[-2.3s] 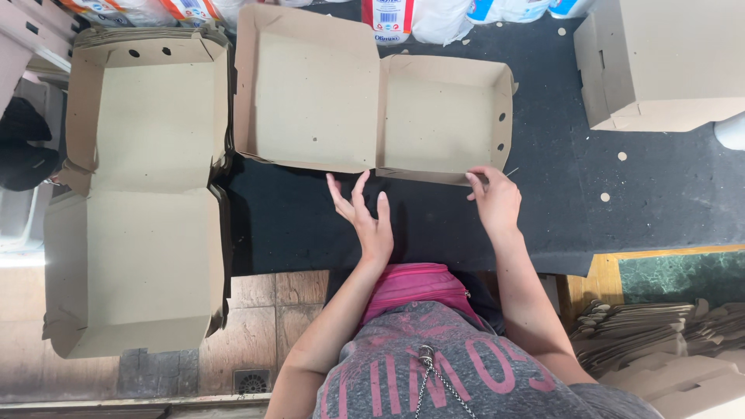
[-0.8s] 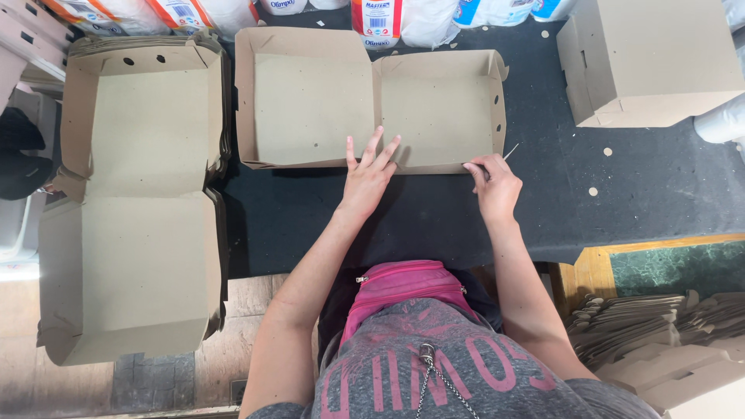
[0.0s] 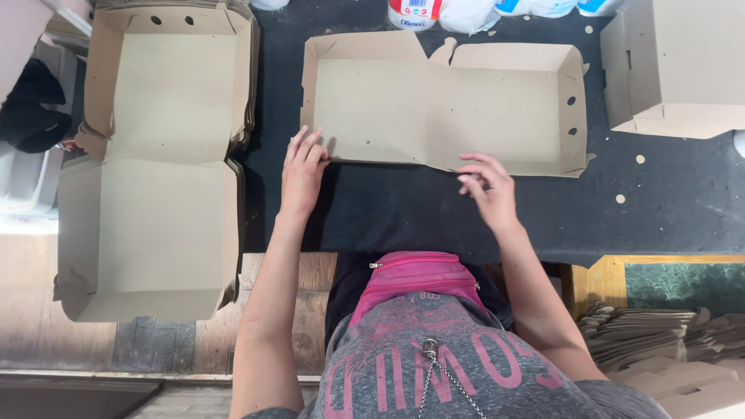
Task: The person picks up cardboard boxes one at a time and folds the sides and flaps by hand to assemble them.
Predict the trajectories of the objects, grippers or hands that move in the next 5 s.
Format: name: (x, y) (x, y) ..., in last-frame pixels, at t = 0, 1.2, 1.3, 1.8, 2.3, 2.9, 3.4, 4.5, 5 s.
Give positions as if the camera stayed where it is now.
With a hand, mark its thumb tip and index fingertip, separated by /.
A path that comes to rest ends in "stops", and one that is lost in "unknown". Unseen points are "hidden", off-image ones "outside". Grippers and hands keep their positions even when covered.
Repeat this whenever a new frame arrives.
brown cardboard pizza box: (440, 107) (439, 110) (442, 109) (426, 122) (293, 175) (172, 177) (158, 165) (163, 157) (163, 157)
left hand: (330, 162)/(321, 158) (288, 152)/(303, 137) (295, 147)/(310, 129) (278, 165)/(279, 142) (145, 329)/(126, 310) (148, 350)/(128, 347) (187, 324)/(158, 325) (259, 215)/(217, 199) (451, 163)/(448, 138)
right hand: (467, 172)/(462, 168) (413, 203)/(404, 194) (446, 188)/(439, 171) (525, 178)/(515, 175) (429, 160)/(421, 170) (243, 98)/(243, 107) (203, 229)/(190, 201) (413, 178)/(407, 160) (601, 183)/(631, 165)

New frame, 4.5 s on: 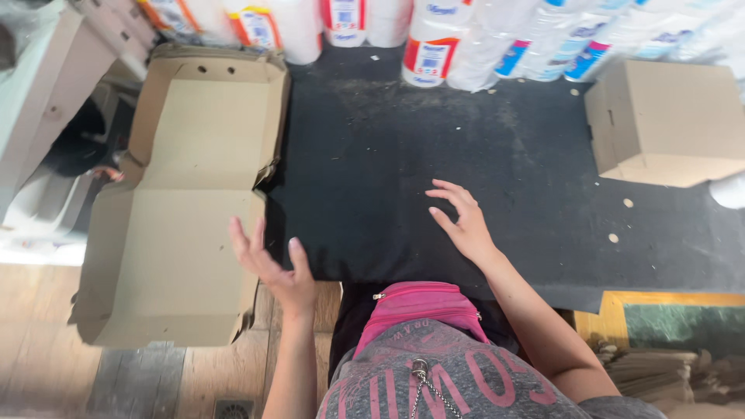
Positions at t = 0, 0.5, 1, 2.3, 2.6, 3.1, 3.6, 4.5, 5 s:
brown cardboard pizza box: (678, 116) (678, 116) (688, 115) (636, 103) (503, 123) (460, 141) (467, 132) (448, 133) (451, 136)
left hand: (291, 238)/(257, 221) (458, 202)/(455, 180) (463, 202)/(455, 182) (455, 198)/(454, 177) (442, 171)/(439, 143) (452, 169)/(462, 145) (451, 171)/(452, 149) (413, 185)/(407, 143) (409, 165)/(401, 157)
right hand: (428, 212)/(422, 196) (594, 223)/(620, 208) (616, 169)/(636, 131) (665, 166)/(705, 131) (565, 158)/(587, 120) (516, 167)/(532, 124) (528, 149)/(526, 121) (525, 154)/(519, 167) (575, 156)/(550, 169)

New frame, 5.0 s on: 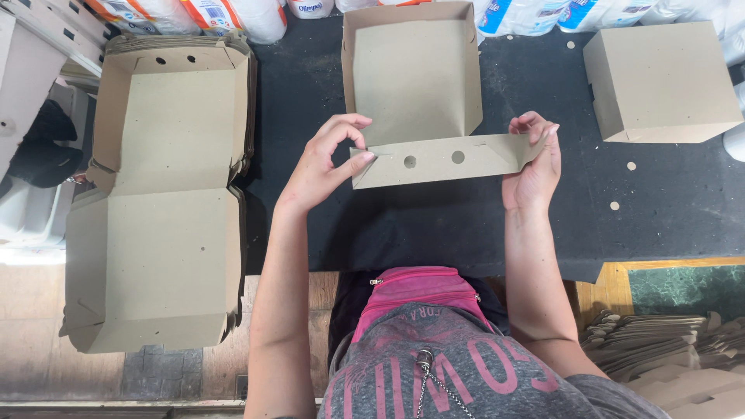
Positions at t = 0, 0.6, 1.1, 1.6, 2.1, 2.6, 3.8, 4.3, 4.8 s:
brown cardboard pizza box: (419, 114) (419, 112) (414, 146) (436, 141) (444, 141) (440, 131) (395, 126) (382, 129) (386, 125)
left hand: (372, 153)/(362, 145) (357, 151)/(357, 156) (367, 246)/(367, 239) (356, 174)/(357, 159) (415, 219)/(415, 205) (396, 183)/(389, 182) (352, 182)/(346, 182) (423, 199)/(425, 184) (426, 192)/(427, 184)
right hand: (558, 126)/(531, 142) (552, 133)/(527, 154) (475, 96)/(473, 108) (515, 167)/(508, 160) (500, 202)/(493, 190) (419, 212)/(417, 193) (453, 194)/(461, 170) (453, 188)/(458, 176) (507, 177)/(502, 176)

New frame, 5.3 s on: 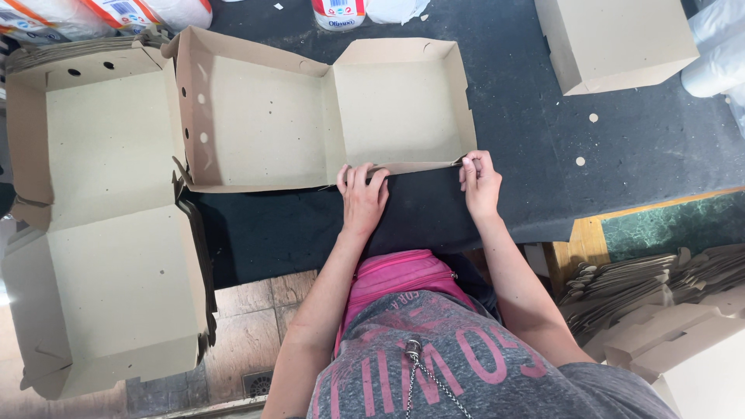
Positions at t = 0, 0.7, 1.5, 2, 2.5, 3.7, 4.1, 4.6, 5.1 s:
brown cardboard pizza box: (331, 119) (334, 121) (330, 120) (361, 106) (351, 73) (319, 104) (324, 107) (381, 117) (384, 117)
left hand: (384, 180)/(385, 173) (448, 181)/(447, 165) (421, 83)/(408, 82) outside/(377, 17) outside (338, 164)/(342, 166) (352, 159)/(347, 163) (338, 190)/(333, 181) (270, 185)/(268, 184)
right hand: (467, 158)/(464, 160) (456, 163)/(456, 164) (507, 155)/(495, 151) (505, 155)/(490, 154) (413, 174)/(409, 166) (411, 171)/(408, 171) (412, 168)/(409, 167) (483, 168)/(481, 167) (386, 195)/(372, 188)

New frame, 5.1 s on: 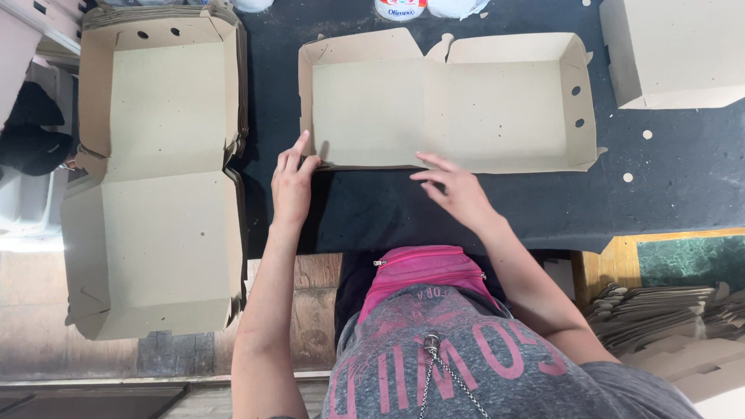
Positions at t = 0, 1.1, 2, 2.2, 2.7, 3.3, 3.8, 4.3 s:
brown cardboard pizza box: (438, 107) (440, 114) (187, 171) (148, 160) (168, 170) (168, 172) (159, 174) (159, 174)
left hand: (315, 163)/(314, 162) (303, 147)/(305, 144) (131, 390)/(112, 384) (151, 373)/(133, 372) (214, 336)/(199, 325) (206, 329)/(172, 337) (207, 271)/(164, 267) (448, 165)/(446, 145)
right hand: (430, 185)/(417, 176) (528, 184)/(524, 172) (296, 90)/(284, 82) (214, 70)/(200, 66) (199, 210)/(192, 183) (234, 299)/(220, 278) (351, 202)/(341, 195) (564, 195)/(577, 180)

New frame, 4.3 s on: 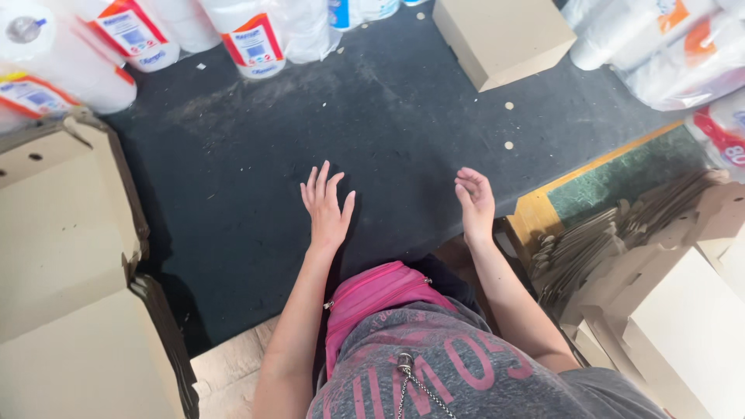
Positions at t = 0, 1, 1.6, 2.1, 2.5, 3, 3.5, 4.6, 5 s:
brown cardboard pizza box: (505, 35) (498, 15) (340, 136) (312, 162) (302, 152) (292, 140) (285, 126) stops
left hand: (350, 194)/(341, 177) (357, 192)/(342, 173) (310, 183)/(310, 160) (289, 189)/(264, 150) (298, 171)/(301, 167) (299, 165)/(297, 149) (302, 172)/(302, 157) (276, 191)/(246, 154) (256, 193)/(244, 164)
right hand: (457, 183)/(462, 167) (482, 49)/(485, 66) (419, 142)/(405, 129) (360, 169)/(372, 100) (359, 156)/(361, 94) (370, 131)/(363, 99) (348, 113)/(349, 89) (364, 116)/(370, 131) (397, 92)/(391, 111)

